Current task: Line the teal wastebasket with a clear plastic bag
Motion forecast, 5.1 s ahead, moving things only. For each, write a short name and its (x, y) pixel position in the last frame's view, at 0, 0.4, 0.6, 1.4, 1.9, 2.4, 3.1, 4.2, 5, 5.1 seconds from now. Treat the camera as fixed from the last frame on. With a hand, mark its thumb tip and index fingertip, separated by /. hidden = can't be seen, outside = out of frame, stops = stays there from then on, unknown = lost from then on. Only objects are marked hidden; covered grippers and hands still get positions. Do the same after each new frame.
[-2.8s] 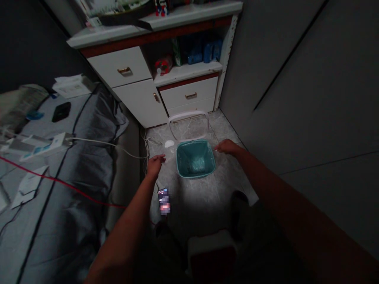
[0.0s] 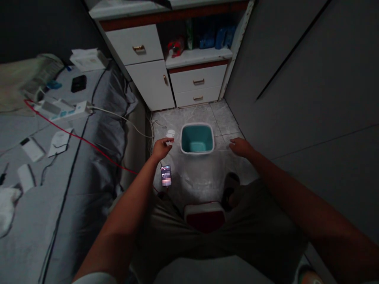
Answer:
white hinged wastebasket rim: (197, 138) (197, 138) (197, 138) (197, 138) (197, 138) (197, 138) (197, 138) (196, 139) (188, 119) (189, 113)
left hand: (171, 146)/(174, 139) (168, 145)/(170, 139) (168, 150)/(170, 144) (182, 150)/(176, 153) (110, 82)/(141, 119) unknown
right hand: (230, 144)/(229, 142) (229, 149)/(231, 150) (232, 144)/(233, 144) (220, 154)/(223, 157) (268, 70)/(258, 105) (264, 48)/(241, 92) (198, 134)/(201, 138) (200, 155)/(199, 153) (202, 115)/(200, 115) (201, 108)/(200, 108)

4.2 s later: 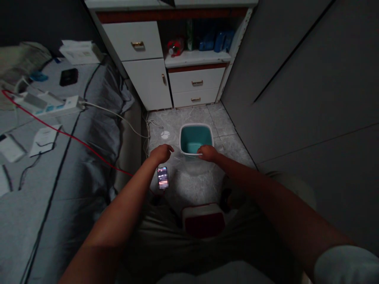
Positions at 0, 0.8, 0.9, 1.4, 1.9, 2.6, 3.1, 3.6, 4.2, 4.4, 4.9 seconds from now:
clear plastic bag: (197, 168) (197, 168) (197, 168) (197, 168) (197, 168) (197, 166) (206, 125) (201, 149) (217, 135) (214, 124) (204, 132)
white hinged wastebasket rim: (197, 140) (194, 120) (195, 115) (195, 109) stops
left hand: (169, 153)/(173, 152) (171, 155)/(173, 154) (170, 155)/(173, 154) (168, 155)/(173, 153) (167, 155)/(173, 153) (172, 151)/(169, 139) (135, 54)/(142, 67) (171, 150)/(167, 151) (171, 130)/(160, 94) (174, 124)/(156, 81) (176, 142)/(158, 106)
right hand: (199, 156)/(198, 154) (203, 115)/(201, 115) (202, 107)/(201, 108) (202, 94)/(201, 94) (209, 92)/(208, 88) (222, 149)/(225, 152) (288, 26)/(279, 40) (242, 165)/(242, 166) (276, 90)/(269, 94) (262, 95)/(261, 85) (244, 120)/(248, 101)

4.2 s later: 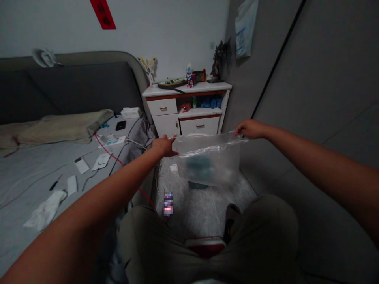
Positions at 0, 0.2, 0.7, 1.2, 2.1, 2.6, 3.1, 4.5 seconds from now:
clear plastic bag: (208, 159) (206, 152) (201, 158) (200, 166) (196, 158) (197, 162) (197, 165) (199, 170)
left hand: (179, 155)/(176, 136) (182, 151)/(174, 130) (182, 163)/(174, 141) (186, 160)/(184, 155) (185, 155)/(182, 150) (184, 162)/(188, 163) (179, 161)/(180, 159) (182, 176)/(183, 177)
right hand: (237, 134)/(235, 136) (231, 136)/(232, 131) (225, 150)/(228, 139) (223, 156)/(224, 153) unknown

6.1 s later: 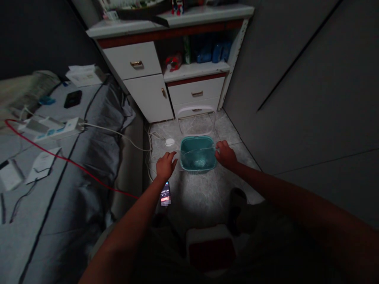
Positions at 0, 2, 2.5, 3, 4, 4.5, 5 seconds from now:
white hinged wastebasket rim: (197, 121) (197, 121) (197, 121) (197, 121) (197, 121) (197, 123) (199, 152)
left hand: (176, 160)/(175, 154) (180, 137)/(180, 141) (174, 124)/(175, 125) (181, 139)/(181, 139) (176, 133)/(179, 136) (175, 123)/(178, 125) (183, 160)/(182, 153)
right hand: (217, 152)/(216, 148) (214, 140)/(213, 142) (218, 124)/(217, 121) (214, 138)/(214, 140) (213, 141)/(214, 143) unknown

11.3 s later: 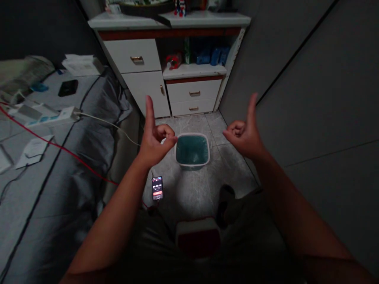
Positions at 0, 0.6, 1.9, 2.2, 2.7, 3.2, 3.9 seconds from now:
white hinged wastebasket rim: (192, 149) (192, 149) hidden (192, 134) (192, 120) stops
left hand: (178, 140)/(148, 101) (167, 136)/(164, 130) (182, 176)/(183, 163) (182, 175)/(183, 165) (181, 173)/(183, 165) (176, 159)/(178, 157) (170, 149)/(173, 154)
right hand: (223, 132)/(251, 95) (211, 140)/(210, 135) unknown

